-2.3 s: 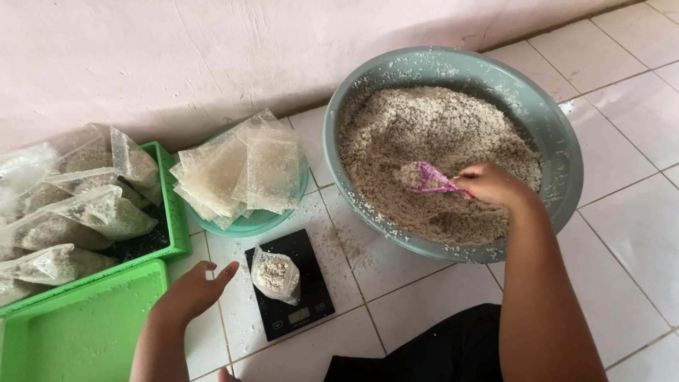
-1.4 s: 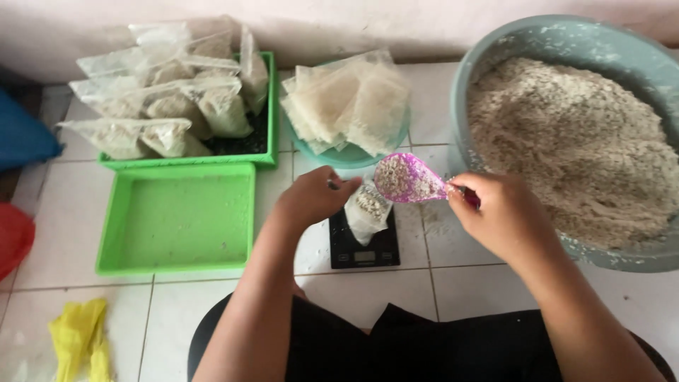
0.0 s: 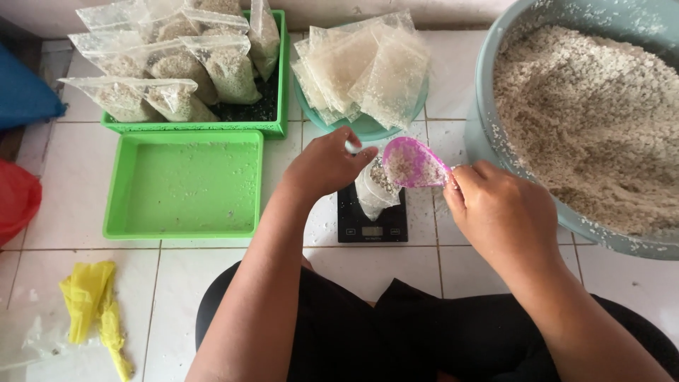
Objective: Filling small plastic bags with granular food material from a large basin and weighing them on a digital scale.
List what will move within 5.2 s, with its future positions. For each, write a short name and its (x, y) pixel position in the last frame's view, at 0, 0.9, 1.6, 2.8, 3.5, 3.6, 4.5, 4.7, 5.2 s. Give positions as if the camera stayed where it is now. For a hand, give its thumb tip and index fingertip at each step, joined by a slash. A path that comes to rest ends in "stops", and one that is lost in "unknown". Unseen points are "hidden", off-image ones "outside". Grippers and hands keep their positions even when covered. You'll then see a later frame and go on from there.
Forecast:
pink plastic scoop: (418, 166) (419, 167) (414, 165) (602, 142) (584, 157) (587, 154) (423, 166) (408, 171) (413, 163)
left hand: (372, 153)/(355, 152) (396, 156)/(372, 136) (399, 161)/(378, 132) (339, 158)/(317, 141) (335, 162)/(314, 156) (336, 163)/(313, 156) (370, 175)/(353, 167) (369, 172)/(356, 165) (357, 156)/(341, 157)
right hand: (461, 176)/(469, 185) (464, 176)/(468, 188) (459, 182)/(459, 185) (636, 167)/(646, 159) (626, 174)/(617, 174) (626, 170)/(622, 171) (465, 180)/(463, 180) (447, 188)/(449, 196) (455, 185)/(459, 192)

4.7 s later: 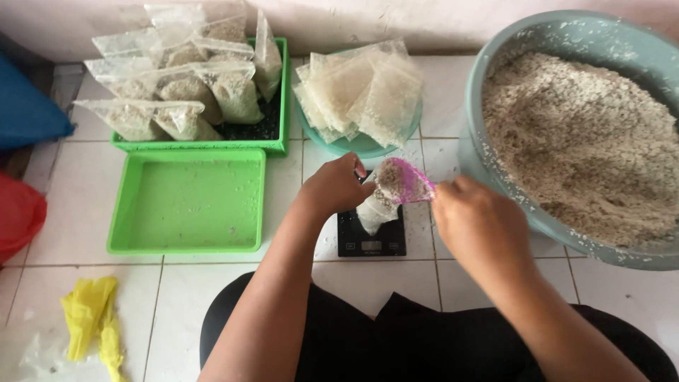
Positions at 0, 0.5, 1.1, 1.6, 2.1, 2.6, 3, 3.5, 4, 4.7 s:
pink plastic scoop: (408, 184) (413, 177) (440, 166) (557, 152) (568, 157) (572, 147) (459, 159) (404, 177) (405, 174) (438, 156)
left hand: (371, 185)/(359, 178) (360, 170)/(344, 171) (342, 174)/(317, 180) (343, 179)/(314, 192) (332, 183)/(310, 197) (339, 181)/(317, 194) (359, 166)/(337, 172) (365, 182)/(351, 176) (365, 177)/(350, 175) (352, 164)/(333, 171)
right hand: (445, 200)/(447, 207) (452, 196)/(456, 203) (490, 182)/(482, 177) (582, 174)/(580, 174) (602, 177)/(588, 178) (612, 171)/(602, 171) (499, 187)/(492, 172) (444, 189)/(443, 189) (446, 185)/(445, 184) (483, 182)/(478, 167)

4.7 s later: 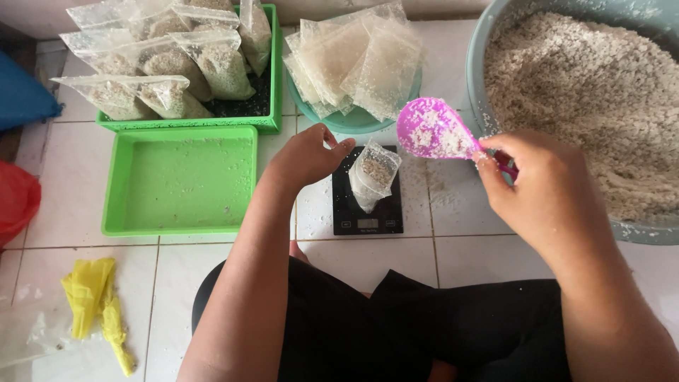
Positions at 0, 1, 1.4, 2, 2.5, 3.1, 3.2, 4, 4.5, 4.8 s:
pink plastic scoop: (439, 133) (572, 107) (538, 129) (565, 116) (430, 147) (421, 147) (422, 147) (421, 149) stops
left hand: (349, 144)/(330, 152) (341, 154)/(316, 156) (334, 158)/(311, 167) (337, 149)/(320, 154) (382, 115)/(356, 90) (388, 146)/(370, 111) (389, 146)/(370, 111) (389, 136)/(365, 109) (390, 138)/(368, 110) (389, 146)/(372, 113)
right hand: (489, 160)/(484, 143) (608, 137)/(604, 128) (564, 152)/(554, 147) (615, 141)/(604, 133) (479, 167)/(468, 152) (467, 166)/(462, 155) stops

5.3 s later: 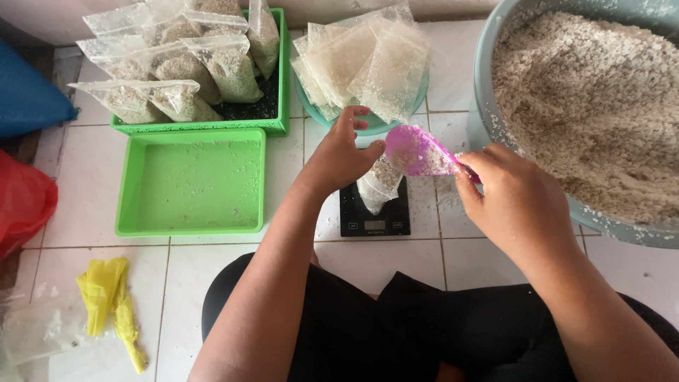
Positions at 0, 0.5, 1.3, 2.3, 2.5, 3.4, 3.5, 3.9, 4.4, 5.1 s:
pink plastic scoop: (422, 154) (422, 153) (420, 153) (426, 148) (426, 148) (436, 143) (481, 114) outside (634, 94) (395, 163)
left hand: (379, 147)/(365, 112) (392, 142)/(370, 111) (393, 143)/(374, 113) (388, 139)/(369, 111) (388, 140)/(369, 110) (386, 125)/(366, 112) (374, 122)/(360, 109) (347, 125)/(341, 116) (360, 120)/(346, 121) (367, 162)/(352, 175)
right hand: (470, 171)/(465, 159) (467, 172)/(464, 162) (467, 171)/(462, 163) (474, 167)/(471, 159) (474, 167)/(470, 160) (486, 159)/(476, 151) (535, 139)/(526, 132) outside (661, 138)/(656, 125) (428, 185)/(429, 190)

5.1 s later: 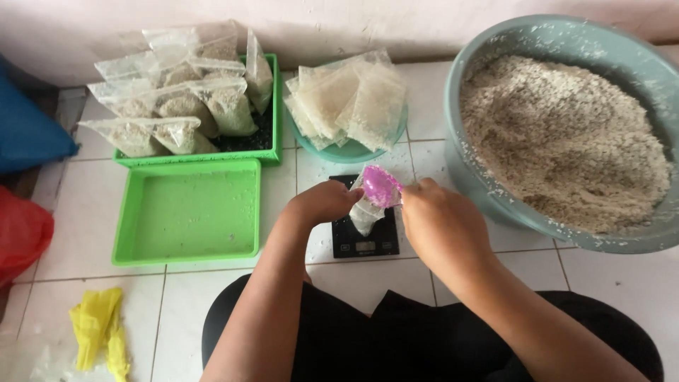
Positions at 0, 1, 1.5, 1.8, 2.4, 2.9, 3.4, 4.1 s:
pink plastic scoop: (383, 188) (388, 189) (414, 169) (414, 172) (408, 179) (415, 171) (412, 175) (408, 176)
left hand: (358, 188)/(344, 200) (360, 174)/(341, 188) (356, 153)/(353, 147) (358, 168)/(374, 157) (352, 182)/(369, 178) (362, 179)/(361, 174) (361, 168)/(362, 170) (347, 189)/(373, 183)
right hand: (413, 207)/(414, 211) (420, 201)/(425, 215) (457, 190)/(450, 177) (456, 190)/(450, 177) (448, 194)/(442, 185) (458, 188)/(454, 175) (453, 191)/(448, 182) (449, 191)/(442, 182)

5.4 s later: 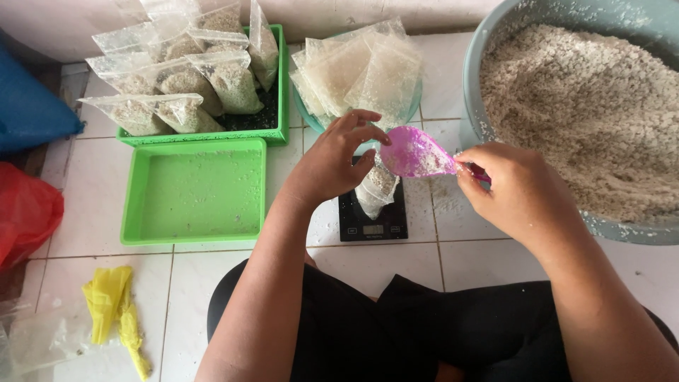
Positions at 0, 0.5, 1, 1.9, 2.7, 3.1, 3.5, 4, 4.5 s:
pink plastic scoop: (420, 155) (422, 151) (422, 150) (418, 150) (604, 135) (562, 161) (580, 167) stops
left hand: (367, 158)/(384, 145) (366, 161)/(382, 156) (378, 156)/(370, 152) (370, 131)/(363, 137) (320, 119)/(300, 101) (337, 125)/(329, 111) (345, 162)/(367, 139) (356, 192)/(368, 154) (368, 189)/(369, 162)
right hand: (469, 175)/(461, 159) (469, 172)/(462, 157) (470, 171)/(463, 157) (466, 170)/(459, 156) (633, 149)/(633, 150) (579, 164)/(577, 163) (453, 175)/(451, 164) (400, 187)/(400, 188) (390, 197)/(392, 161)

